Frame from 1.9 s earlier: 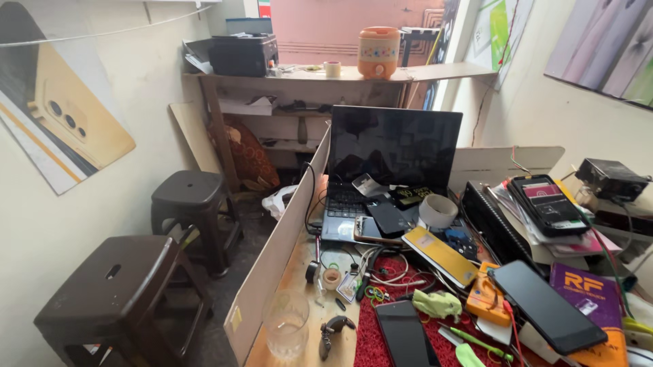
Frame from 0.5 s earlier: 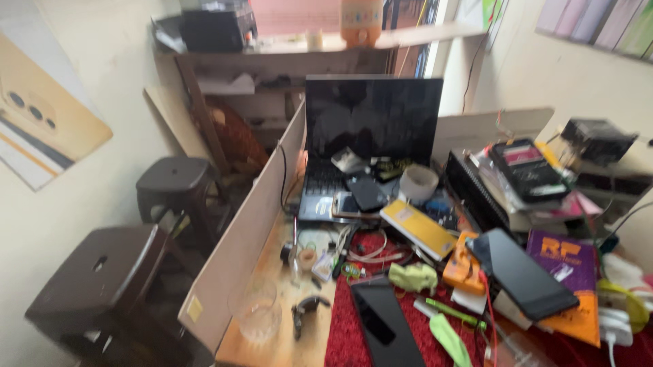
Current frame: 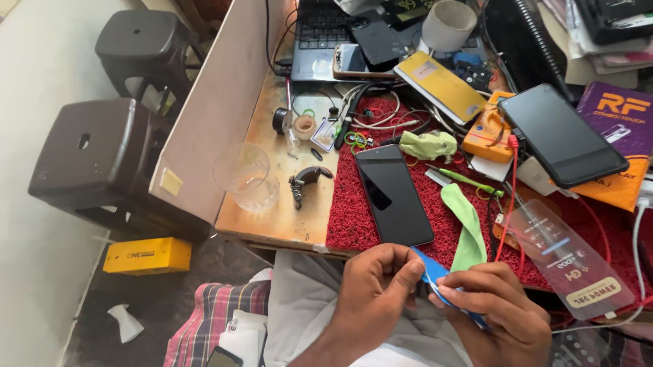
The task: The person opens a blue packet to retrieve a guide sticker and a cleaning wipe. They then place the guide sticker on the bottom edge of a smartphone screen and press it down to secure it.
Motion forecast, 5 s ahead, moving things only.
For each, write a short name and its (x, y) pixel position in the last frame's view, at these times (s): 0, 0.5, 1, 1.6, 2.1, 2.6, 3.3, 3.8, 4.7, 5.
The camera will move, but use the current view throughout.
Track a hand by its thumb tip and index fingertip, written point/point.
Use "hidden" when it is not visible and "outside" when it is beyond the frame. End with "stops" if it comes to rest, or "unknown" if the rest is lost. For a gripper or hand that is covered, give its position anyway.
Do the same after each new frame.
blue Weaddu packet: (441, 281) (428, 271) (407, 256) (386, 263) (396, 260) (416, 253) (372, 305) (372, 296) (347, 303) (349, 285)
left hand: (419, 263)/(421, 268) (350, 226)/(347, 224) (420, 296)/(420, 289) (415, 305)/(402, 303) (412, 308)/(404, 301) (399, 297)/(392, 288) (367, 283)/(378, 287) (364, 279)/(372, 274) (355, 310)/(339, 289) (359, 304)/(343, 285)
right hand: (441, 306)/(451, 294) (458, 312)/(473, 300) (433, 315)/(445, 296) (433, 300)/(436, 296) (425, 301)/(431, 269) (434, 299)/(428, 282) (395, 356)/(391, 339) (417, 350)/(414, 332) (413, 319)/(409, 320) (414, 288)/(410, 287)

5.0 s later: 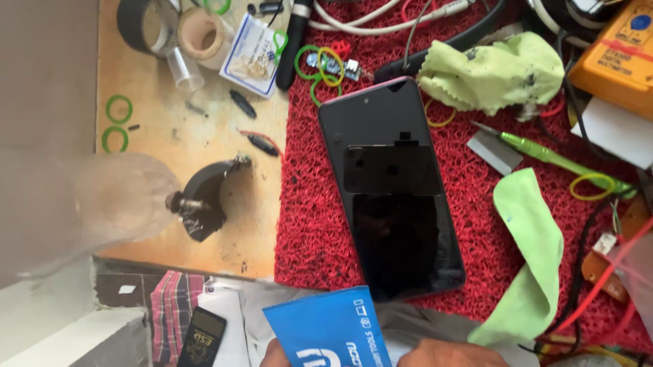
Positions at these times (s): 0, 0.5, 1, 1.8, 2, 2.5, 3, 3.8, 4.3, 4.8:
blue Weaddu packet: (329, 336) outside outside (269, 314) (284, 294) (308, 302) (316, 291) outside outside outside
black smartphone with pink edge: (392, 191) (392, 191) (392, 191) (392, 191) (392, 191) (469, 251) outside outside hidden hidden
left hand: (341, 358)/(327, 320) outside/(318, 344) outside/(314, 339) (309, 314)/(281, 264) (315, 327)/(281, 257) (333, 323)/(298, 253) (329, 323)/(288, 253) outside outside outside
right hand: outside/(411, 365) outside outside (362, 309)/(489, 229) (388, 314)/(517, 228) outside outside (578, 316)/(608, 286) outside outside

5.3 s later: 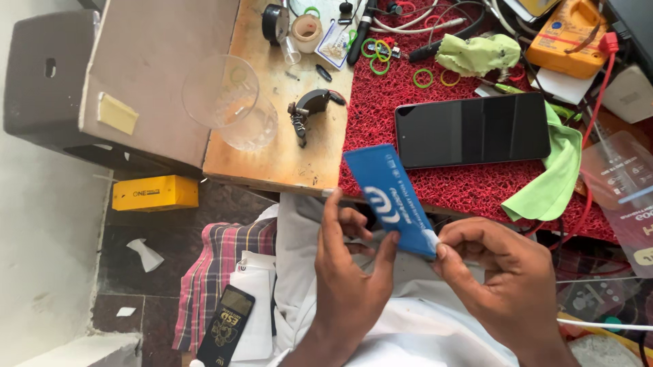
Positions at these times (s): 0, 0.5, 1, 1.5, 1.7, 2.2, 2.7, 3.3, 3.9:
blue Weaddu packet: (391, 202) (432, 192) (437, 200) (437, 203) (440, 190) (476, 198) (480, 187) (463, 184) (429, 205)
left hand: (398, 242)/(357, 200) (422, 249)/(410, 241) (415, 241)/(406, 193) (416, 242)/(407, 186) (426, 241)/(401, 191) (438, 256)/(436, 235) (423, 243)/(419, 229) (423, 248)/(418, 235) (428, 197)/(434, 190)
right hand: (439, 255)/(441, 241) (448, 256)/(460, 218) (459, 251)/(465, 218) (470, 258)/(481, 233) (464, 248)/(480, 232) (461, 252)/(516, 196) (465, 253)/(483, 227) (486, 244)/(483, 227) (449, 259)/(468, 219)

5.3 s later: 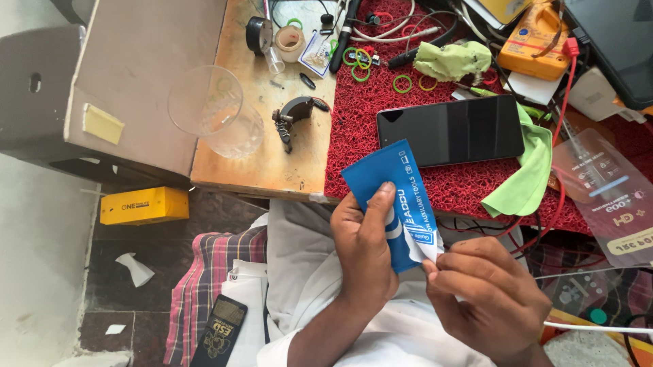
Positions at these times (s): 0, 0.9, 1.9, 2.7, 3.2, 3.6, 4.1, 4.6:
blue Weaddu packet: (396, 204) (395, 208) (386, 34) (338, 82) stops
black smartphone with pink edge: (450, 131) (450, 131) (450, 131) (459, 133) (427, 157) (410, 142) stops
white sticker sheet with blue labels: (425, 244) (437, 237) (498, 210) (507, 228) (499, 237) (498, 247) (462, 246) (454, 251)
blue guide sticker strip: (423, 238) (434, 231) (512, 188) (492, 219) (486, 228) (497, 225) (460, 254) hidden
left hand: (385, 187)/(392, 195) (388, 195)/(393, 197) (392, 21)/outside (419, 168)/(421, 98) (412, 206)/(383, 143) (461, 231)/(433, 196) (465, 272)/(462, 259) (456, 282)/(459, 268)
right hand: (426, 266)/(442, 271) (452, 252)/(477, 236) (523, 216)/(534, 191) (518, 216)/(511, 178) (510, 219)/(516, 168) (521, 230)/(526, 201) (475, 260)/(478, 240) (464, 285)/(469, 258)

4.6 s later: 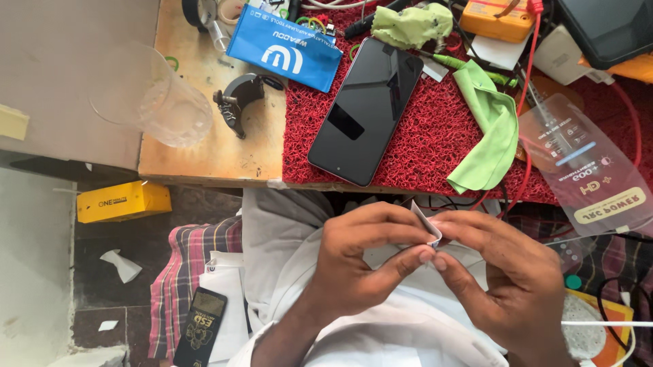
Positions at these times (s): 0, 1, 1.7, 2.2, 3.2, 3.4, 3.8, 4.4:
black smartphone with pink edge: (365, 111) (365, 111) (365, 111) (365, 111) (365, 111) (365, 111) (378, 103) (383, 93)
white sticker sheet with blue labels: (426, 223) (431, 224) (427, 241) (429, 217) (426, 229) (430, 244) (448, 142) (436, 134)
blue guide sticker strip: hidden hidden (483, 220) (447, 252) (437, 244) (439, 258) (456, 152) (445, 143)
left hand: (426, 255)/(429, 241) (435, 251)/(437, 241) (395, 212)/(401, 218) (387, 191)/(395, 197) (391, 201)/(397, 207) (399, 217)/(403, 219) (367, 190)/(356, 146) (360, 190)/(374, 137)
right hand: (439, 258)/(443, 230) (444, 258)/(447, 240) (516, 227)/(503, 228) (474, 254)/(490, 249) (485, 256)/(480, 235) (459, 255)/(462, 207) (466, 145)/(471, 118) (436, 214)/(434, 187)

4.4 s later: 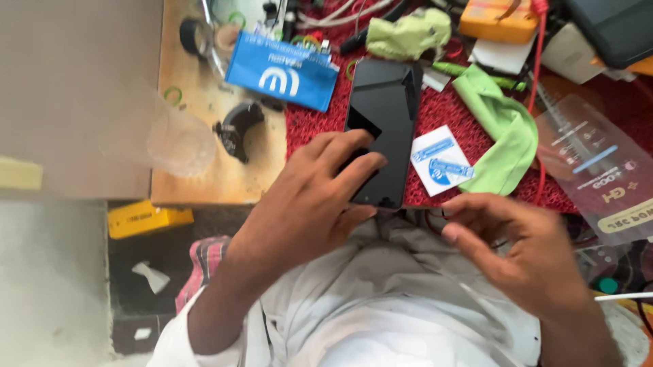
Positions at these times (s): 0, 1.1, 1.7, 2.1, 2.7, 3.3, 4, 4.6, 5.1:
left hand: (370, 220)/(379, 169) (384, 213)/(369, 167) (385, 213)/(376, 190) (383, 213)/(376, 198) (383, 214)/(376, 204) (381, 214)/(378, 196) (392, 217)/(379, 175) (394, 213)/(379, 177) (397, 214)/(381, 180)
right hand: (453, 238)/(449, 209) (463, 263)/(411, 216) (473, 258)/(413, 216) (478, 260)/(410, 217) (471, 264)/(412, 217) (487, 254)/(410, 215) stops

